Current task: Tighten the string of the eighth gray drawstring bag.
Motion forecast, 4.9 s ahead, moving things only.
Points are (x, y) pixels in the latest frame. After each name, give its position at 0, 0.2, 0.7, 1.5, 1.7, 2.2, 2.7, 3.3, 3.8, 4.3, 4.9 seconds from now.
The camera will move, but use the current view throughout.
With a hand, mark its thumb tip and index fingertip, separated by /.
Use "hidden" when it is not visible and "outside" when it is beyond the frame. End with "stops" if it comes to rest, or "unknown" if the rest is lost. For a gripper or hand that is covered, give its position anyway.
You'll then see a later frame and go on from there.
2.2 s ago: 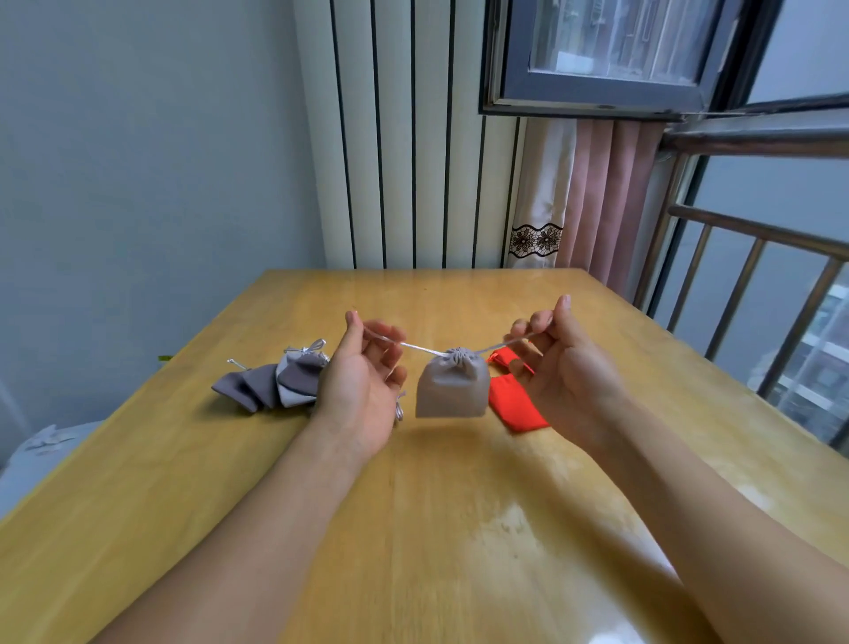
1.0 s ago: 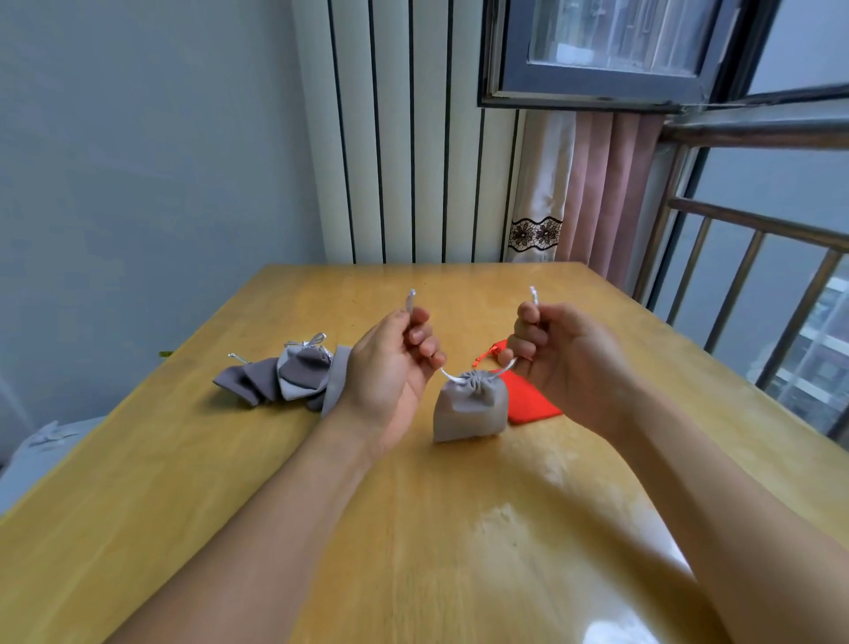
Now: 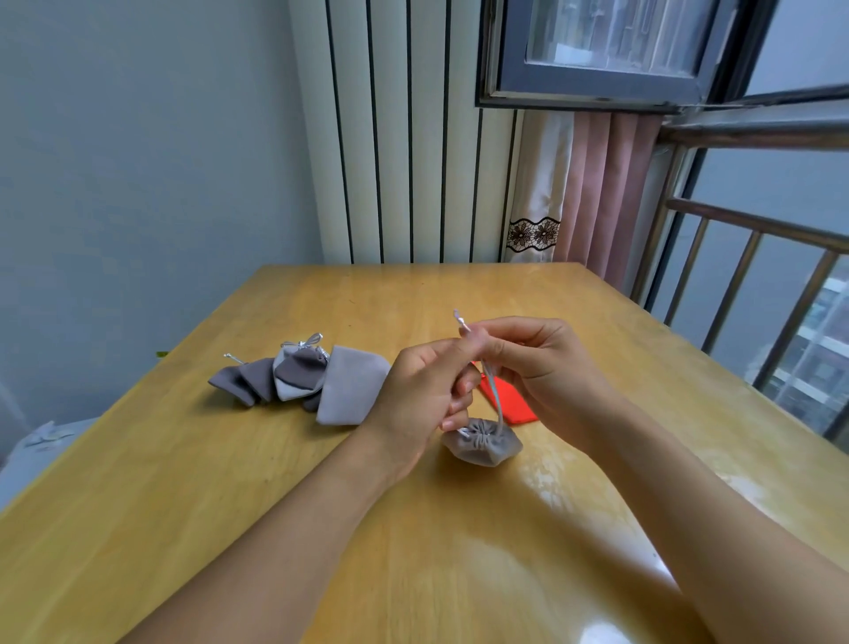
light gray drawstring bag: (484, 444) (477, 440) (453, 405) (447, 438) (449, 440) (446, 437) (463, 369) (474, 417) (442, 431) (440, 423) (440, 434)
left hand: (481, 333)/(490, 363) (484, 345)/(490, 374) (452, 336)/(462, 339) (458, 344)/(469, 328) (458, 351)/(472, 332) (454, 323)/(470, 319) (366, 291)/(398, 310) (456, 376)/(436, 392) (464, 353)/(464, 383) (458, 363)/(459, 367) (464, 374)/(476, 385)
right hand: (472, 339)/(458, 337) (478, 337)/(462, 348) (473, 339)/(480, 354) (469, 327)/(446, 347) (473, 322)/(448, 333) (478, 319)/(468, 321) (524, 297)/(523, 306) (459, 400)/(492, 399) (458, 381)/(464, 400) (468, 357)/(463, 357) (472, 372)/(483, 378)

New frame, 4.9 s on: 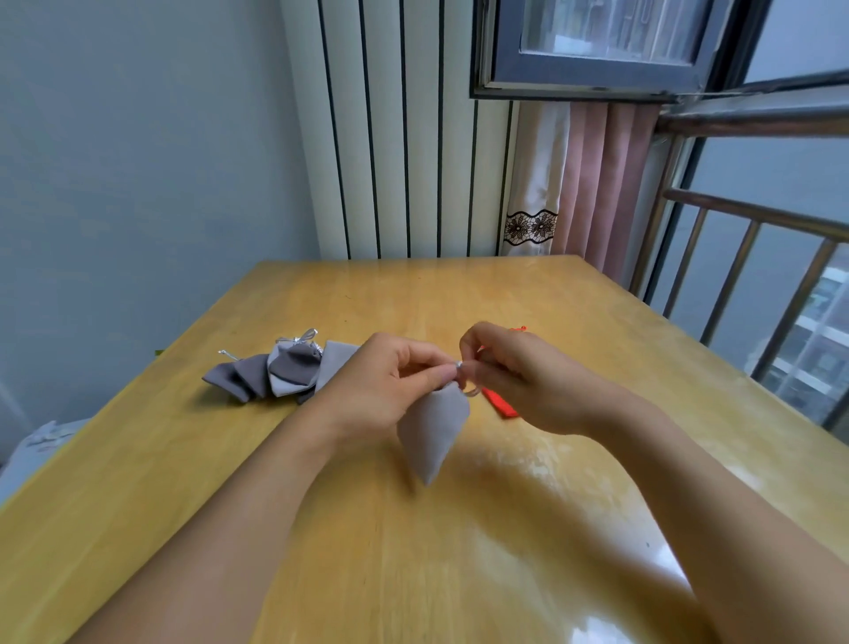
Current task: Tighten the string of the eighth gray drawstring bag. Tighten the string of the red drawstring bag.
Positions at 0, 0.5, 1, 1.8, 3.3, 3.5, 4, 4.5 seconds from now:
light gray drawstring bag: (432, 428) (445, 399) (480, 428) (471, 399) (477, 408) (470, 384) (466, 354) (385, 372)
red drawstring bag: (497, 340) (497, 340) (497, 340) (497, 340) (497, 340) (497, 340) (497, 340) (518, 348)
left hand: (456, 367)/(468, 378) (448, 337)/(443, 318) (478, 377)/(470, 324) (452, 336)/(455, 334) (464, 353)/(473, 356) (450, 332)/(458, 336) (425, 313)/(434, 317) (358, 319)/(358, 321)
right hand: (464, 365)/(475, 371) (481, 358)/(477, 354) (467, 359)/(466, 355) (454, 336)/(451, 348) (465, 352)/(471, 368) (470, 338)/(469, 348) (487, 320)/(482, 333) (505, 372)/(540, 362)

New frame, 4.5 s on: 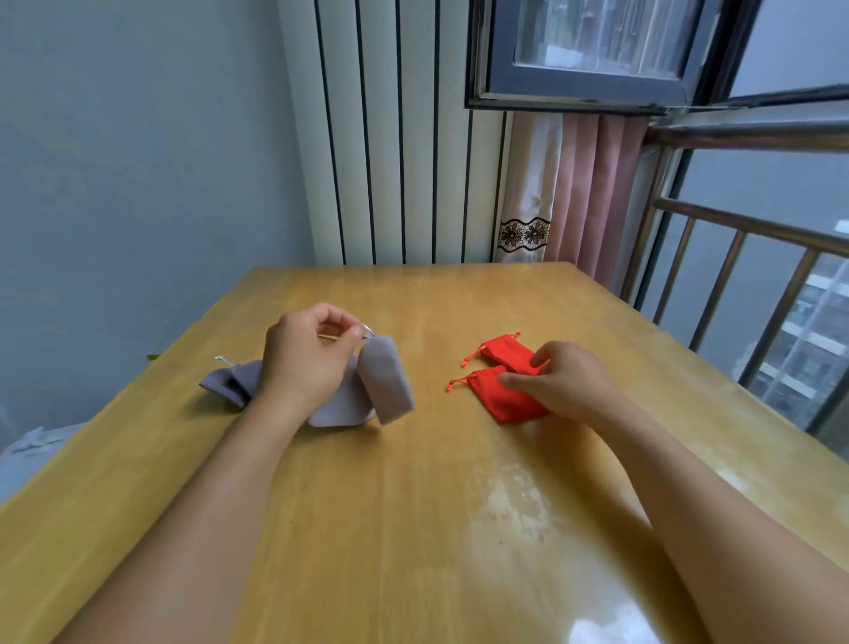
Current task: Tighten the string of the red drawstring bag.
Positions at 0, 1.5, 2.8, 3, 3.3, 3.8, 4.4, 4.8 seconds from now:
light gray drawstring bag: (385, 378) (401, 383) stops
red drawstring bag: (513, 355) (450, 374) (436, 364) (427, 368) (457, 451) (473, 455) (478, 450) (437, 421)
left hand: (357, 326)/(357, 328) (423, 340)/(425, 331) (351, 309)/(361, 311) (375, 292)/(395, 297) (460, 333)/(474, 350) (468, 344)/(494, 368) (458, 341)/(477, 373) (440, 336)/(454, 339)
right hand: (500, 378)/(535, 368) (498, 342)/(489, 340) (515, 299)/(501, 320) (495, 312)/(478, 340) (475, 324)/(454, 335) (465, 348)/(463, 355) (473, 341)/(473, 354) (445, 373)/(454, 384)

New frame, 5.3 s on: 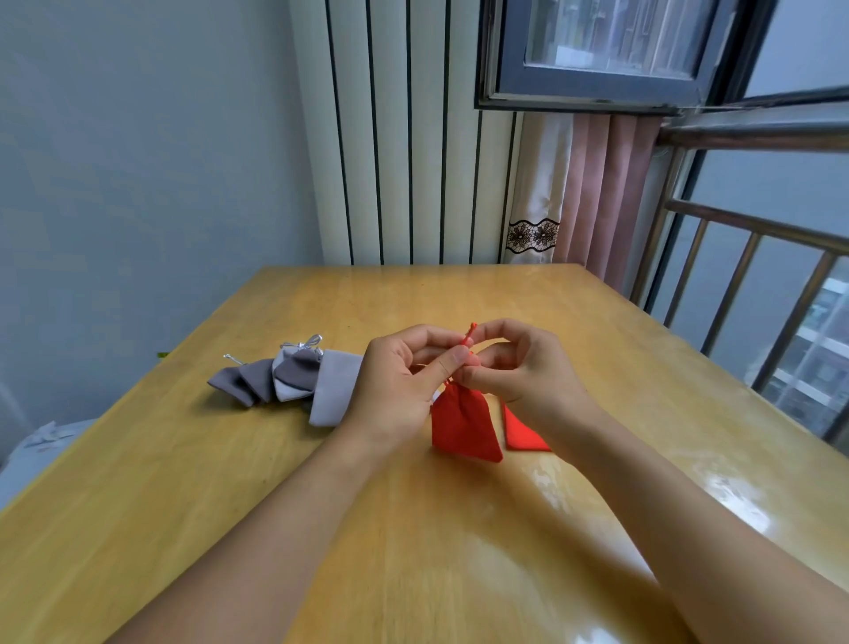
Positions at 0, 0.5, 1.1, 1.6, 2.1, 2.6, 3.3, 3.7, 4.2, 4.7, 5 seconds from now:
red drawstring bag: (464, 424) (478, 428) (454, 425) (446, 408) (453, 396) (451, 373) (461, 406) (478, 401) (449, 405) (444, 426) (441, 434)
left hand: (467, 349)/(471, 340) (465, 358)/(471, 350) (455, 361)/(468, 354) (449, 350)/(460, 343) (450, 334)/(452, 326) (397, 312)/(398, 311) (443, 335)/(441, 334) (460, 382)/(454, 392) (450, 345)/(463, 355) (462, 360)/(474, 372) (464, 374)/(475, 381)
right hand: (456, 373)/(468, 350) (453, 378)/(449, 371) (458, 366)/(443, 354) (476, 339)/(452, 325) (481, 328)/(471, 315) (499, 329)/(503, 299) (458, 381)/(461, 381) (469, 370)/(485, 388) (473, 362)/(481, 389) (469, 375)/(465, 360) (469, 384)/(475, 375)

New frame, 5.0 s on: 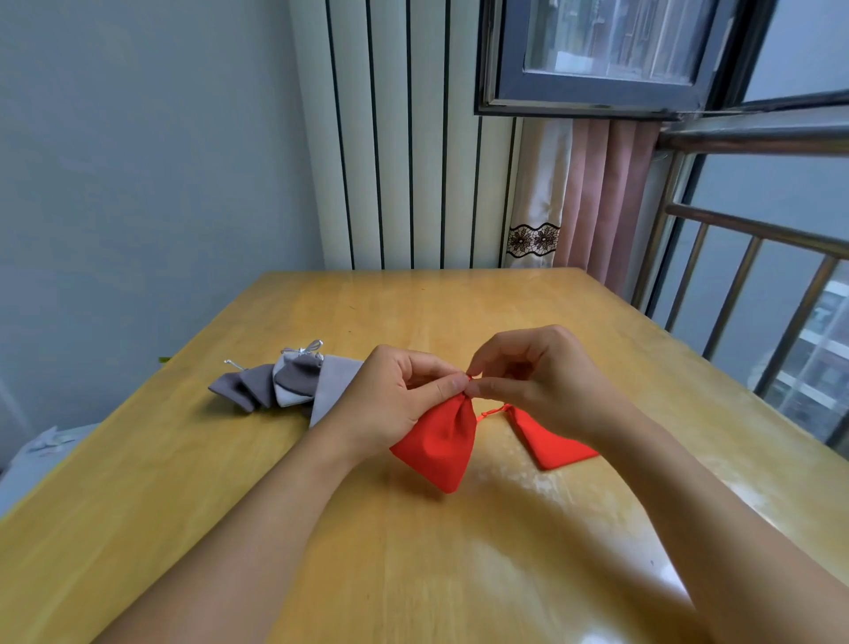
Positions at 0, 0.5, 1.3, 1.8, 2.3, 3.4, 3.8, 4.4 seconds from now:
red drawstring bag: (440, 440) (448, 452) (499, 447) (451, 425) (447, 439) (487, 423) (486, 412) (490, 400)
left hand: (464, 380)/(475, 386) (473, 387)/(473, 384) (475, 380)/(480, 400) (466, 354)/(470, 361) (469, 370)/(477, 368) (480, 358)/(481, 347) (469, 347)/(473, 328) (463, 344)/(468, 337)
right hand: (468, 390)/(475, 381) (471, 387)/(484, 387) (465, 374)/(463, 376) (479, 358)/(480, 365) (471, 386)/(464, 384) (479, 358)/(483, 352) (468, 354)/(467, 353) (466, 364)/(474, 345)

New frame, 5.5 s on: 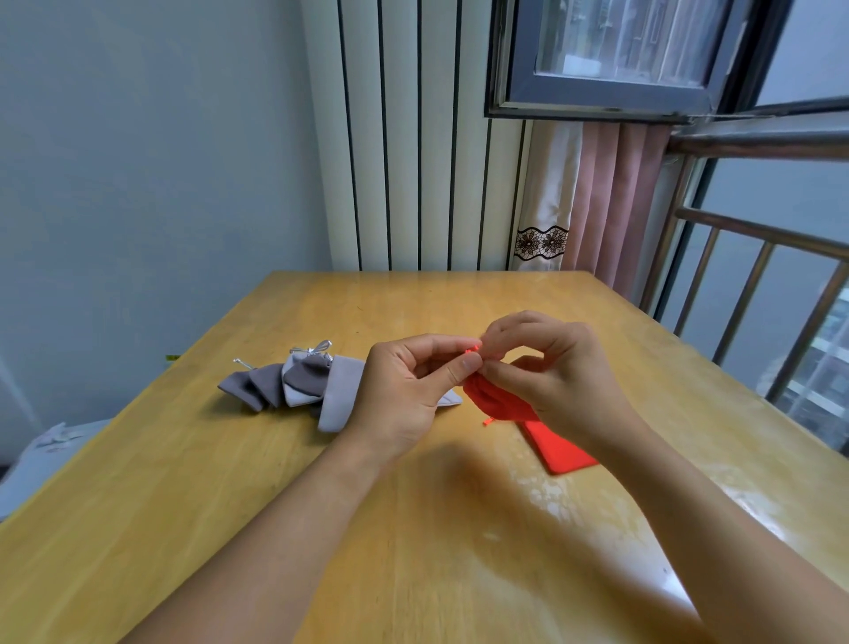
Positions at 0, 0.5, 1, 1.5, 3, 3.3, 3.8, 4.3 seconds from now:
red drawstring bag: (496, 396) (491, 418) (478, 419) (480, 419) (484, 439) (476, 425) (470, 378) (466, 394)
left hand: (478, 356)/(480, 342) (479, 350)/(480, 342) (473, 346)/(474, 337) (475, 345)/(485, 336) (480, 379)/(481, 380) (470, 369)/(464, 371) (449, 353)/(450, 354) (450, 348)/(453, 349)
right hand: (482, 364)/(482, 363) (481, 357)/(472, 363) (479, 366)/(469, 374) (480, 367)/(472, 375) (477, 369)/(470, 380) (476, 354)/(473, 366) (489, 341)/(489, 361) (490, 344)/(494, 363)

